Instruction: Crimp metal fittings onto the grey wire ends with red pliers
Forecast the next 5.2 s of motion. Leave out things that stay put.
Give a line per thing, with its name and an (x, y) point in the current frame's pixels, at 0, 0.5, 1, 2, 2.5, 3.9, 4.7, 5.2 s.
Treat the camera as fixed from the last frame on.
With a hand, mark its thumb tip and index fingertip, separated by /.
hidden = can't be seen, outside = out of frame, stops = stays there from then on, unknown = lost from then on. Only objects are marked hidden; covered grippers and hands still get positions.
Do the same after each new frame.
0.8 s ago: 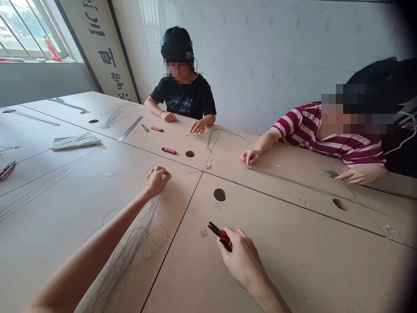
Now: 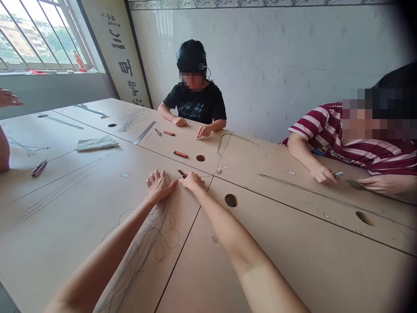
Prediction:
red-handled pliers: (184, 175) (188, 177) (195, 183) (192, 174) (195, 173) (191, 179) (230, 178) (365, 232)
left hand: (176, 180)/(164, 172) (171, 179)/(164, 171) (177, 194)/(178, 183) (178, 193)/(179, 181) (179, 181)/(182, 175) (180, 176)/(179, 172) (180, 210)/(187, 198) (179, 210)/(186, 198)
right hand: (182, 180)/(187, 178) (187, 183)/(191, 181) (195, 189)/(199, 186) (190, 180)/(194, 177) (192, 178)/(195, 176) (189, 184)/(192, 180) (223, 171)/(223, 175) (356, 217)/(360, 231)

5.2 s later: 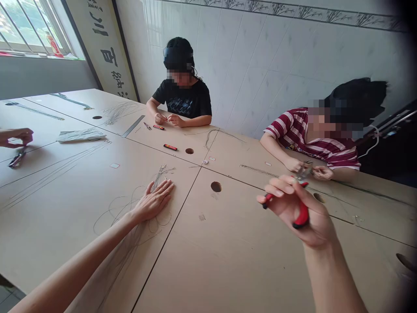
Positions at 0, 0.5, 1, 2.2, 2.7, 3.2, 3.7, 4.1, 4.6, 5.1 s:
red-handled pliers: (296, 190) (412, 299) outside outside outside outside (353, 245) (329, 227) (327, 222) (330, 225)
single grey wire: hidden (244, 251) (244, 251) (236, 245) (236, 243) (248, 256) (267, 274) (256, 257) (251, 255) (251, 258)
small metal fitting: hidden hidden hidden hidden hidden outside (337, 228) (308, 211) (309, 208) (309, 214)
left hand: (169, 196)/(176, 186) (171, 194)/(176, 187) (195, 183)/(202, 178) outside outside outside (345, 230)/(338, 237) (314, 204)/(305, 213) (310, 202)/(300, 211) (299, 210)/(312, 215)

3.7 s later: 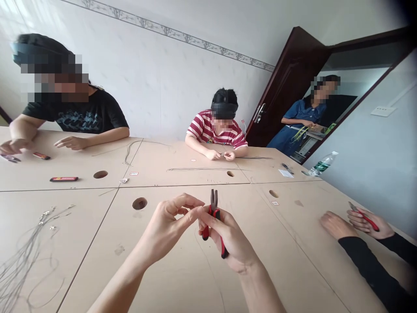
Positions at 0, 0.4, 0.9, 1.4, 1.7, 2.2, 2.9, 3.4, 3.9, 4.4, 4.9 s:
red-handled pliers: (214, 215) (202, 208) (202, 205) (205, 205) (207, 205) (207, 206) (215, 201) (208, 207) (213, 202) (214, 202) (209, 209)
single grey wire: (210, 265) (200, 255) (195, 256) (196, 259) (196, 260) (196, 262) (197, 258) (196, 258) (198, 258) (197, 257) (195, 262)
small metal fitting: (205, 207) (189, 201) (190, 199) (192, 203) (191, 204) (193, 205) (191, 196) (195, 197) (203, 195) (203, 197) (198, 203)
left hand: (203, 208)/(206, 214) (189, 195)/(187, 205) (188, 193)/(186, 205) (184, 204)/(193, 204) (187, 205)/(190, 210) (189, 203)/(190, 211) (187, 198)/(188, 204) (189, 199)/(196, 201) (190, 206)/(207, 198) (188, 203)/(201, 199) (198, 204)/(203, 208)
right hand: (202, 211)/(204, 222) (190, 204)/(192, 215) (190, 202)/(192, 213) (194, 203)/(198, 215) (195, 203)/(199, 215) (195, 205)/(200, 217) (204, 199)/(202, 202) (197, 203)/(194, 207) (202, 197)/(203, 204) (206, 199)/(208, 207) (202, 210)/(205, 217)

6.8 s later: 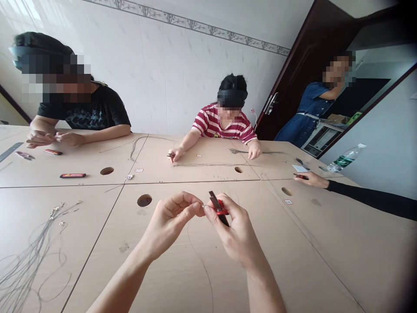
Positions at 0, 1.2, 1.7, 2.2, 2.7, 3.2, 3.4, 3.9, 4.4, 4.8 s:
red-handled pliers: (218, 210) (211, 216) (211, 217) (209, 217) (209, 219) (209, 219) (209, 219) (209, 218) (213, 215) (228, 201)
small metal fitting: (204, 205) (196, 214) (196, 215) (195, 216) (195, 216) (196, 217) (196, 217) (196, 217) (198, 210) (212, 197)
left hand: (199, 202)/(202, 211) (192, 206)/(193, 218) (190, 208)/(195, 219) (190, 208)/(192, 221) (190, 211)/(190, 222) (190, 211)/(192, 222) (190, 211)/(192, 223) (190, 209)/(192, 222) (194, 203)/(195, 214) (206, 211)/(202, 226)
right hand: (208, 206)/(210, 216) (208, 217)/(207, 224) (208, 219)/(206, 225) (207, 219)/(206, 224) (206, 221)/(205, 226) (208, 221)/(207, 225) (208, 221)/(205, 225) (207, 218)/(206, 225) (206, 213)/(207, 221) (213, 199)/(218, 210)

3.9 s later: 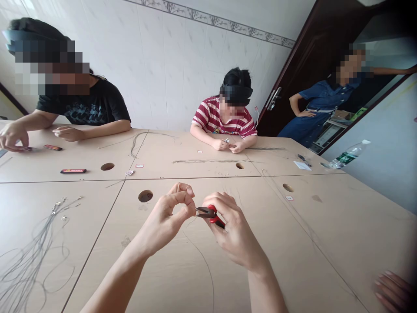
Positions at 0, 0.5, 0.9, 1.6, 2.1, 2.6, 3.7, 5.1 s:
red-handled pliers: (210, 214) (215, 210) (229, 197) (241, 197) (247, 195) (256, 216) (229, 202) (233, 202)
single grey wire: (204, 259) (204, 258) (200, 260) (211, 291) (194, 241) (171, 196) (167, 304) (200, 282)
small metal fitting: (197, 212) (200, 206) (214, 193) (227, 191) (239, 184) (240, 209) (222, 192) (226, 195)
left hand: (191, 205)/(193, 217) (195, 199)/(196, 210) (207, 207)/(204, 222) (210, 220)/(213, 196) (184, 240)/(165, 283) (134, 152)/(158, 144) (161, 197)/(144, 243) (226, 244)/(214, 292)
right hand: (208, 214)/(207, 221) (207, 209)/(209, 216) (215, 195)/(220, 205) (230, 192)/(230, 199) (241, 188)/(243, 193) (245, 212)/(246, 221) (221, 194)/(225, 200) (227, 196)/(229, 205)

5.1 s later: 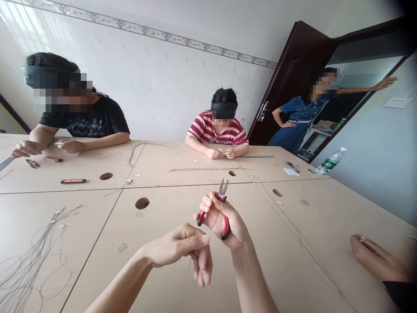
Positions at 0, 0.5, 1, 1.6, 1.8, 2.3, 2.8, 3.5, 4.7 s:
red-handled pliers: (219, 202) (212, 207) (207, 212) (207, 214) (207, 215) (205, 218) (203, 219) (200, 222) (204, 220)
single grey wire: (189, 268) (185, 218) (179, 240) (190, 209) (190, 208) (189, 208) (188, 211) stops
small metal fitting: (212, 196) (201, 201) (190, 210) (194, 201) (194, 204) (192, 206) (191, 209) stops
left hand: (211, 235)/(201, 277) (155, 182)/(156, 198) (165, 179)/(184, 178) (186, 195)/(193, 206) (183, 200)/(186, 210) (180, 208)/(181, 218) (181, 210)/(184, 218) (179, 215)/(182, 222) (181, 219)/(183, 222)
right hand: (213, 197)/(216, 204) (203, 203)/(204, 211) (193, 209)/(192, 218) (197, 207)/(196, 212) (198, 209)/(196, 212) (199, 211)/(194, 216) (199, 214)/(193, 216) (201, 217)/(191, 220) (200, 215)/(194, 220)

